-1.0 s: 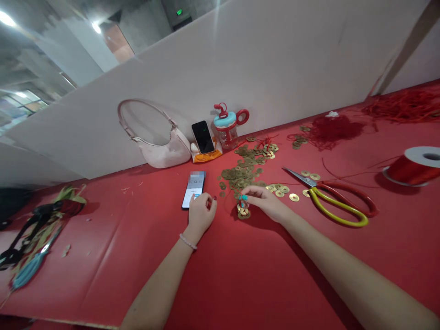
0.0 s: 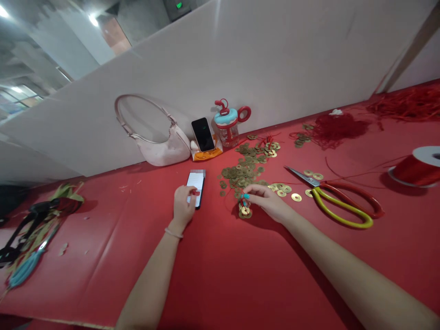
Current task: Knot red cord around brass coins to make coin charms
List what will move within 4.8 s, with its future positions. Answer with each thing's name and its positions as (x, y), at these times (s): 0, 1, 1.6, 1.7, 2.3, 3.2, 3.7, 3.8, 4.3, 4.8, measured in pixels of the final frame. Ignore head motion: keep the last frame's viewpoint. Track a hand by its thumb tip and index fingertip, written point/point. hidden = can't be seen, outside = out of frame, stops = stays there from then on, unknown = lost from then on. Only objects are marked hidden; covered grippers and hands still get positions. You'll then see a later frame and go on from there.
left hand: (194, 194)/(198, 192) (184, 182)/(192, 179) (185, 183)/(192, 183) (185, 183)/(192, 183) (185, 182)/(191, 182) (185, 182)/(192, 183) (185, 181)/(191, 180) (184, 181)/(191, 180) (185, 182)/(191, 183) (185, 182)/(192, 183)

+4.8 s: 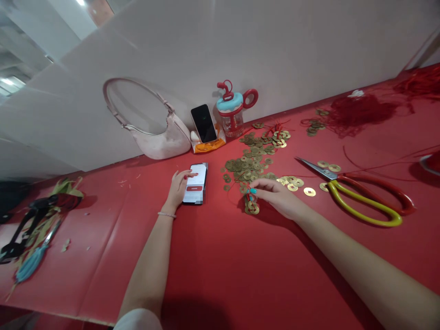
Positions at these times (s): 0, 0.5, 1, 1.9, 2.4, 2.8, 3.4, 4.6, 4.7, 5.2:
left hand: (186, 176)/(193, 178) (186, 175)/(193, 173) (186, 176)/(193, 177) (187, 177)/(194, 179) (188, 180)/(195, 185) (189, 180)/(196, 186) (240, 200)/(244, 195) (249, 204)/(253, 203) (245, 203)/(249, 202) (223, 190)/(223, 192)

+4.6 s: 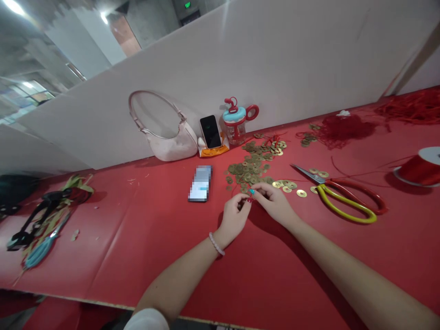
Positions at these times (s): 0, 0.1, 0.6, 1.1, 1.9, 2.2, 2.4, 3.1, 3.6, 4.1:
left hand: (249, 201)/(252, 200) (245, 200)/(249, 199) (226, 189)/(226, 191) (204, 189)/(207, 186) (190, 172)/(193, 167) (192, 173)/(197, 170) (192, 172)/(198, 170) (195, 176)/(202, 175) (197, 182)/(206, 184) (191, 180)/(201, 180)
right hand: (251, 191)/(250, 192) (251, 192)/(250, 192) (250, 194)/(248, 196) (250, 194)/(248, 196) (248, 194)/(248, 201) stops

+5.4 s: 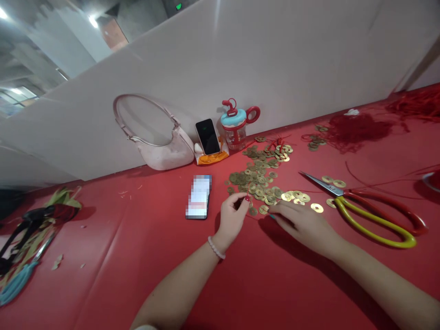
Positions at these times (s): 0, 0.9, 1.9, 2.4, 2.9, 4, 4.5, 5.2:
brass coin charm with red cord: (267, 214) (268, 211) (269, 214) (268, 213) (273, 220) (258, 205) (272, 216) (271, 213)
left hand: (248, 200)/(251, 197) (264, 216)/(270, 211) (266, 217)/(272, 215) (263, 215)/(269, 213) (274, 229)/(277, 229) (254, 204)/(259, 202) (265, 210)/(270, 207) (267, 213)/(272, 210)
right hand: (277, 214)/(270, 215) (277, 213)/(273, 214) (276, 215)/(272, 219) (280, 216)/(271, 217) (278, 216)/(272, 219) (295, 207)/(294, 211) (278, 230)/(288, 239) (277, 221)/(280, 229)

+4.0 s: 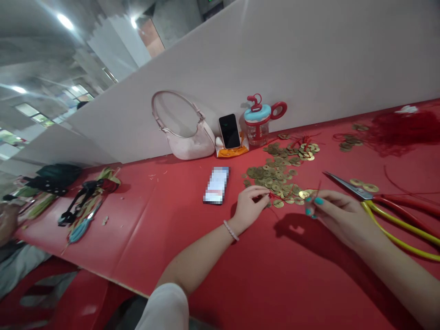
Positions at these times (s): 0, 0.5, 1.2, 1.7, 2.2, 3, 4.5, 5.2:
brass coin charm with red cord: (273, 196) (286, 208) (285, 205) (287, 206) (293, 207) (297, 204) (289, 207) (292, 211)
left hand: (268, 196)/(274, 194) (279, 202)/(285, 200) (281, 204)/(286, 203) (284, 207)/(290, 206) (288, 212)/(295, 211) (294, 217)/(296, 217) (288, 211)/(290, 211) (294, 219)/(296, 219)
right hand: (310, 199)/(308, 205) (290, 221)/(299, 231) (290, 212)/(293, 221) (293, 209)/(288, 202) (298, 209)/(298, 207) (305, 197)/(309, 200) (301, 209)/(286, 208) (302, 208)/(295, 209)

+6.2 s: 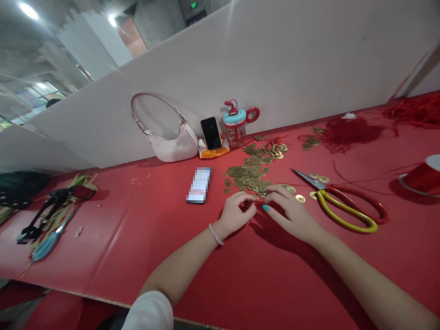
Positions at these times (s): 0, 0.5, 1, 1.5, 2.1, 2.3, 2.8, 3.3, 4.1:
left hand: (254, 205)/(258, 203) (251, 204)/(256, 202) (245, 196)/(248, 193) (256, 207)/(262, 205) (256, 206)/(263, 204) (257, 207)/(263, 205) (255, 206)/(262, 203) (260, 214)/(264, 212) (248, 195)/(252, 192)
right hand: (268, 206)/(265, 206) (270, 209)/(266, 212) (269, 206)/(261, 207) (269, 203)/(264, 202) (265, 207)/(263, 211) (265, 207)/(261, 209) (268, 206)/(260, 204) (270, 203)/(263, 204) (266, 208)/(256, 188)

